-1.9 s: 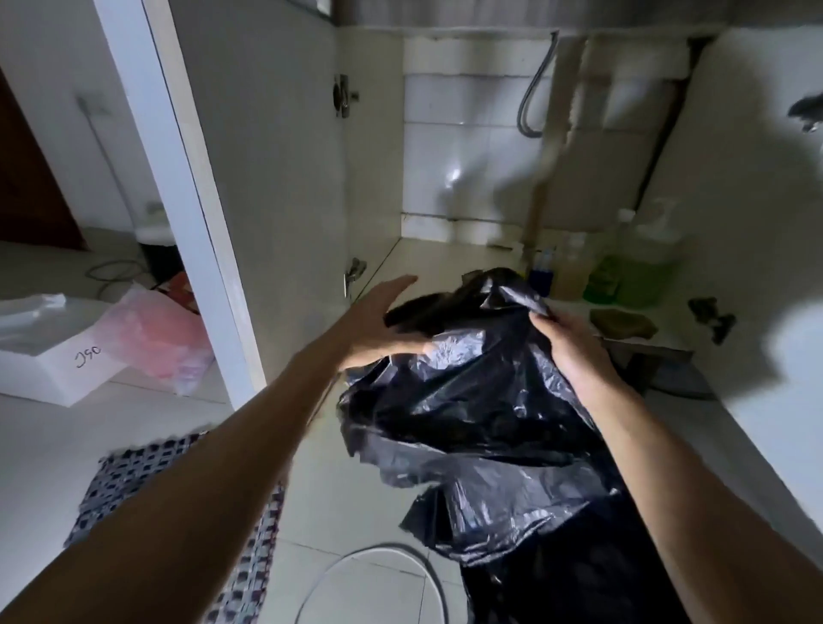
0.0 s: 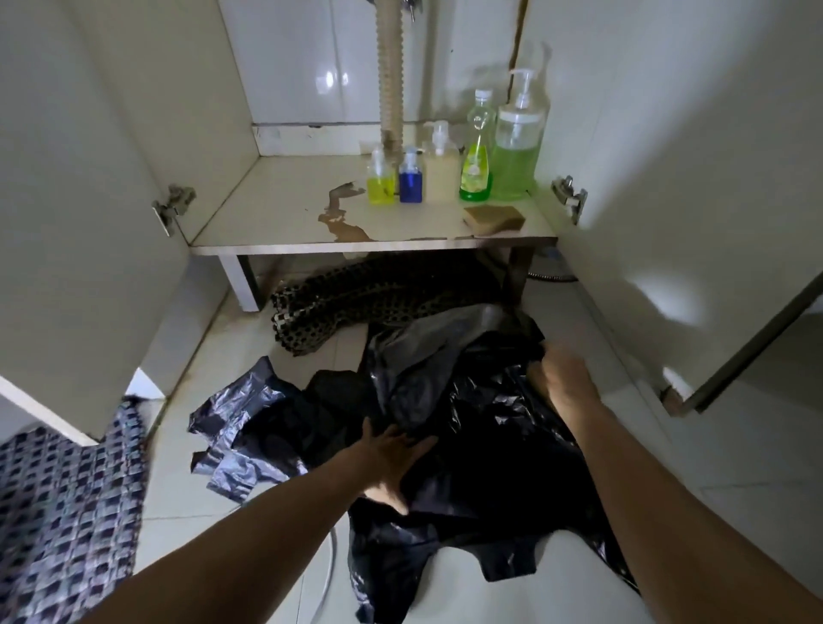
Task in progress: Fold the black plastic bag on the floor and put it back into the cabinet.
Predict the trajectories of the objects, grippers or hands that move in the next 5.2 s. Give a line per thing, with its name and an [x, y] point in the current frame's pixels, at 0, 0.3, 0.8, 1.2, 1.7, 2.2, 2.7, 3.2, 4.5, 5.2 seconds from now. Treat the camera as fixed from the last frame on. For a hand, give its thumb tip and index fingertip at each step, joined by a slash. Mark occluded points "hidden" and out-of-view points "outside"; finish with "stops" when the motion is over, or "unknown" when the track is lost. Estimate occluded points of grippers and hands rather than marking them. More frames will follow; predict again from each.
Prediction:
black plastic bag: [450, 373] [445, 409] [477, 370] [513, 303] [530, 344] [511, 261] [521, 385] [478, 447] [456, 421] [456, 421]
black plastic bag: [289, 425] [232, 437] [273, 454] [273, 454] [273, 454] [273, 454] [273, 454] [273, 454] [224, 450] [165, 486]
left hand: [409, 502]/[429, 437] [319, 436]/[324, 428] [393, 271]/[392, 305] [377, 95]/outside [340, 243]/[364, 207] [365, 124]/[384, 103] [405, 431]/[408, 441] [438, 555]/[426, 529] [242, 398]/[236, 387] [184, 408]/[139, 392]
right hand: [540, 360]/[538, 356] [497, 369]/[493, 368] [497, 271]/[504, 273] [519, 198]/[535, 176] [607, 248]/[586, 235] [604, 139]/[605, 94] [597, 399]/[561, 403] [589, 508]/[556, 480] [260, 500]/[279, 436] [280, 436]/[276, 437]

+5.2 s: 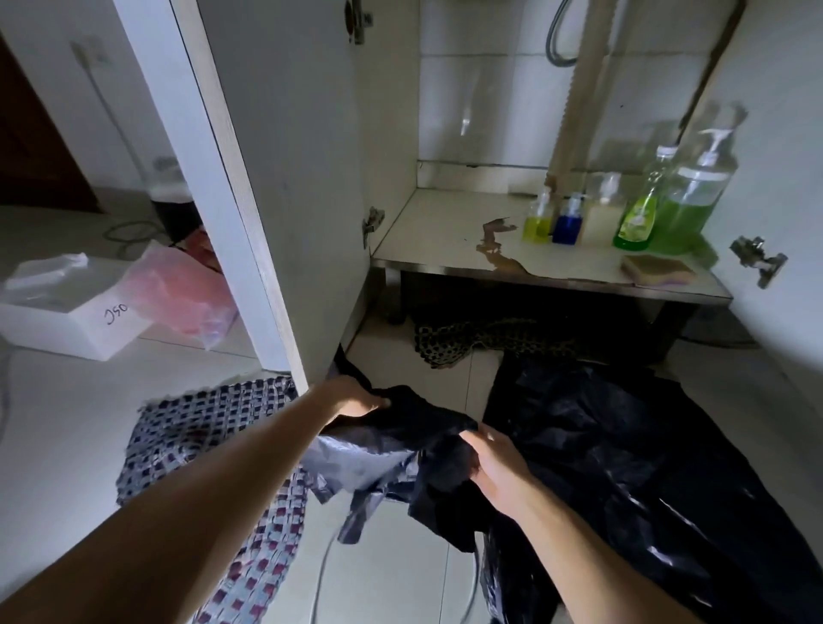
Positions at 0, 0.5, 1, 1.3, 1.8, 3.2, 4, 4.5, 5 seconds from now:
black plastic bag: [405, 450] [406, 408] [531, 305] [613, 259] [791, 372] [695, 412] [704, 354] [636, 478] [621, 509]
left hand: [389, 391]/[349, 371] [422, 268]/[422, 272] [474, 161]/[457, 142] [542, 146]/[514, 123] [783, 282]/[746, 187] [648, 302]/[623, 268] [578, 355]/[609, 352] [551, 523]/[555, 495] [545, 481]/[530, 455]
right hand: [456, 435]/[453, 435] [470, 398]/[466, 351] [636, 329]/[632, 264] [695, 305]/[695, 312] [811, 243]/[792, 246] outside [817, 405]/outside [747, 546]/[746, 536] [622, 477]/[637, 470]

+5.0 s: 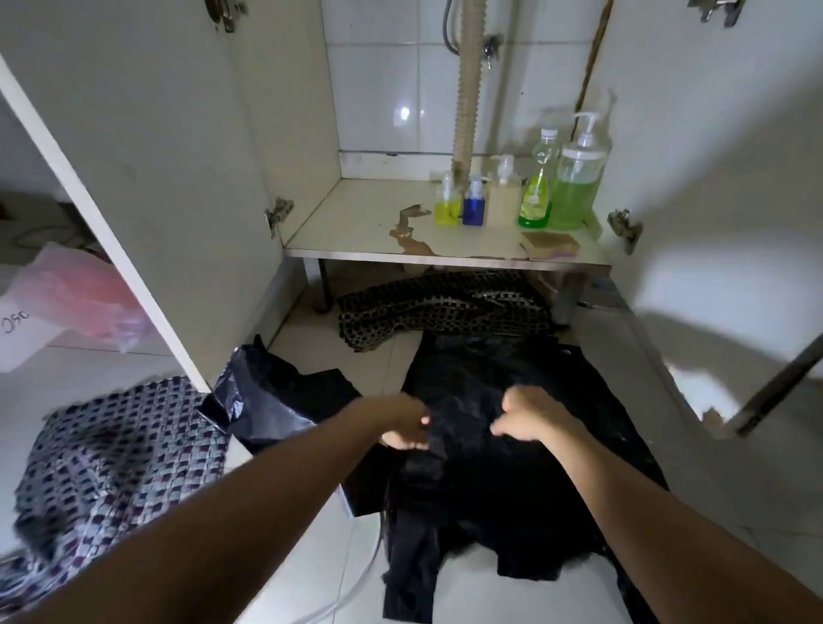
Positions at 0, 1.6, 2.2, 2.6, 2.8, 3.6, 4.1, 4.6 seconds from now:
black plastic bag: [283, 405] [338, 403] [539, 258] [592, 293] [565, 306] [570, 336] [546, 301] [468, 293]
left hand: [428, 439]/[422, 419] [276, 298]/[285, 299] [480, 123]/[515, 109] [560, 267]/[531, 184] [541, 246]/[523, 226] [603, 325]/[543, 189] [446, 223]/[464, 221] [467, 176]/[464, 198]
right hand: [496, 428]/[510, 421] [416, 350]/[426, 376] [506, 159]/[540, 105] [680, 171]/[697, 161] unknown

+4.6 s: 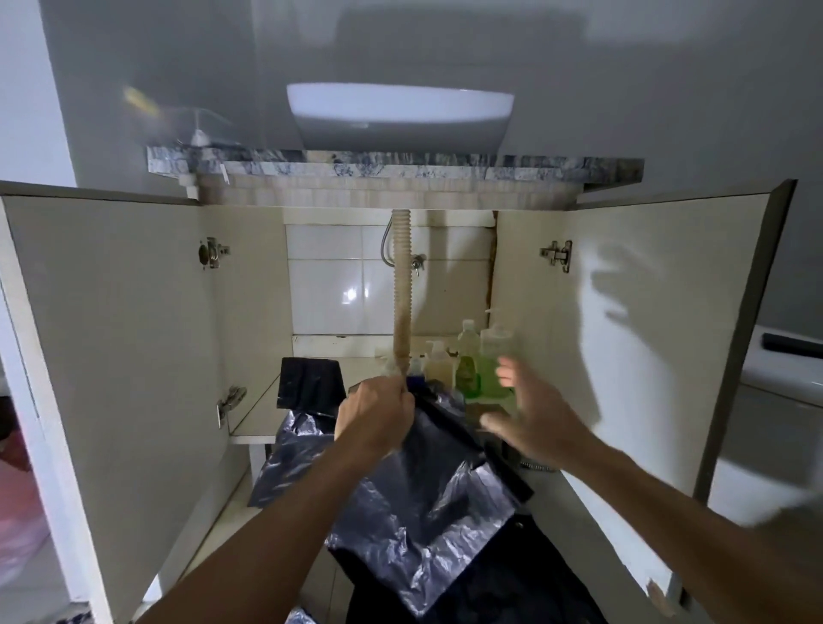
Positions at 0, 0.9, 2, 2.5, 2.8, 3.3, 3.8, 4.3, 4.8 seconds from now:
black plastic bag: [411, 489] [487, 535] [450, 437] [457, 544] outside outside outside outside hidden
black plastic bag: hidden outside outside outside outside outside outside outside [249, 554]
left hand: [403, 385]/[402, 401] [404, 489]/[398, 471] [393, 362]/[393, 359] [403, 588]/[417, 572] outside outside [324, 558]/[317, 537] outside [257, 570]/[259, 558]
right hand: [483, 420]/[494, 360] [583, 458]/[557, 463] [546, 354]/[527, 342] [568, 578]/[556, 592] outside outside [366, 614]/[379, 596] [322, 623]/outside [339, 467]/[310, 492]

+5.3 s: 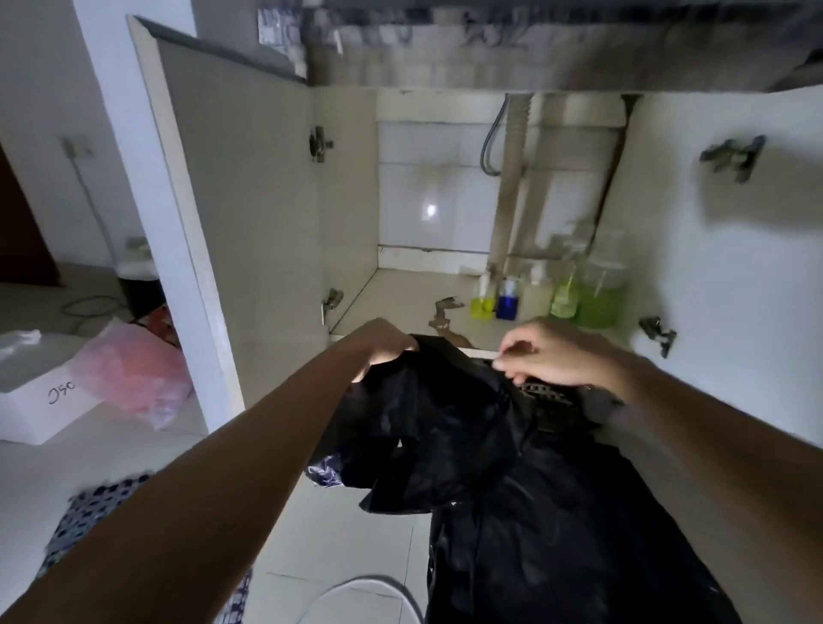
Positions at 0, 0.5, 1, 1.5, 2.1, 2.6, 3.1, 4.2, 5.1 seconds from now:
black plastic bag: [424, 425] [536, 388] [548, 406] [532, 417] [559, 457] [569, 422] [572, 444] [565, 455] [580, 567]
left hand: [418, 351]/[410, 357] [512, 327]/[504, 342] [560, 383]/[578, 352] [444, 395]/[458, 344] [433, 348]/[436, 345] [450, 319]/[440, 324] [452, 364]/[451, 359] [497, 520]/[512, 497] outside/[511, 594]
right hand: [495, 366]/[500, 369] [506, 426]/[537, 360] [570, 365]/[571, 365] [615, 392]/[627, 396] [642, 344]/[662, 354] [634, 420]/[615, 388] [686, 389]/[682, 375] [682, 520]/[662, 501] outside

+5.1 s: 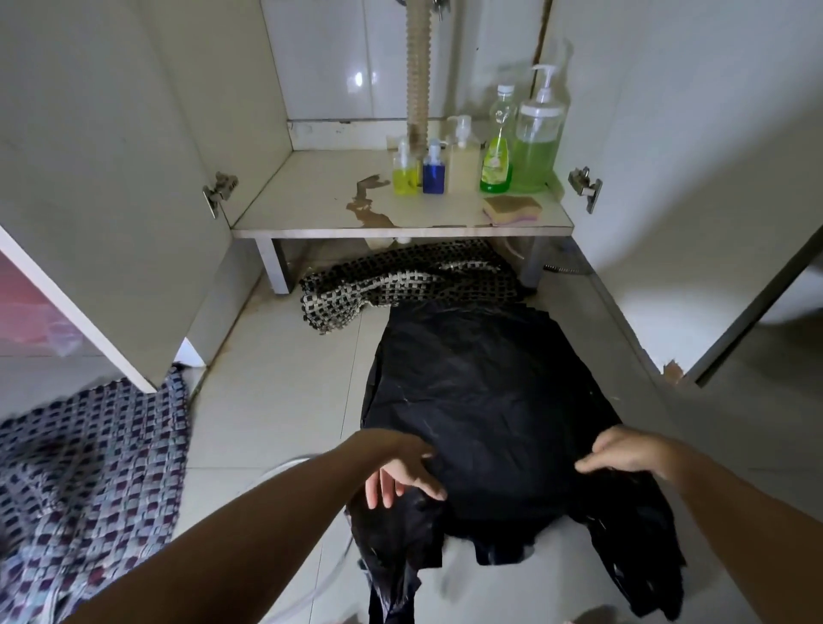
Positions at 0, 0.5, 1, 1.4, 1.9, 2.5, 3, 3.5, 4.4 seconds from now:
stack of black plastic bags: [489, 431] [491, 430] [479, 425] [454, 383] [465, 327] [459, 359] [489, 440] [445, 418] [401, 437]
left hand: [443, 494]/[428, 449] [416, 476]/[377, 477] [380, 480]/[375, 475] [354, 403]/[349, 414] [364, 317]/[339, 309] [381, 381]/[355, 398] [426, 427]/[403, 384] [489, 476]/[484, 454] [355, 434]/[358, 441]
right hand: [575, 465]/[593, 461] [619, 516]/[643, 514] [613, 456]/[616, 475] [614, 331]/[598, 323] [578, 300]/[565, 303] [562, 405]/[578, 421] [608, 472]/[626, 473] [534, 406]/[544, 406] [383, 533]/[367, 497]

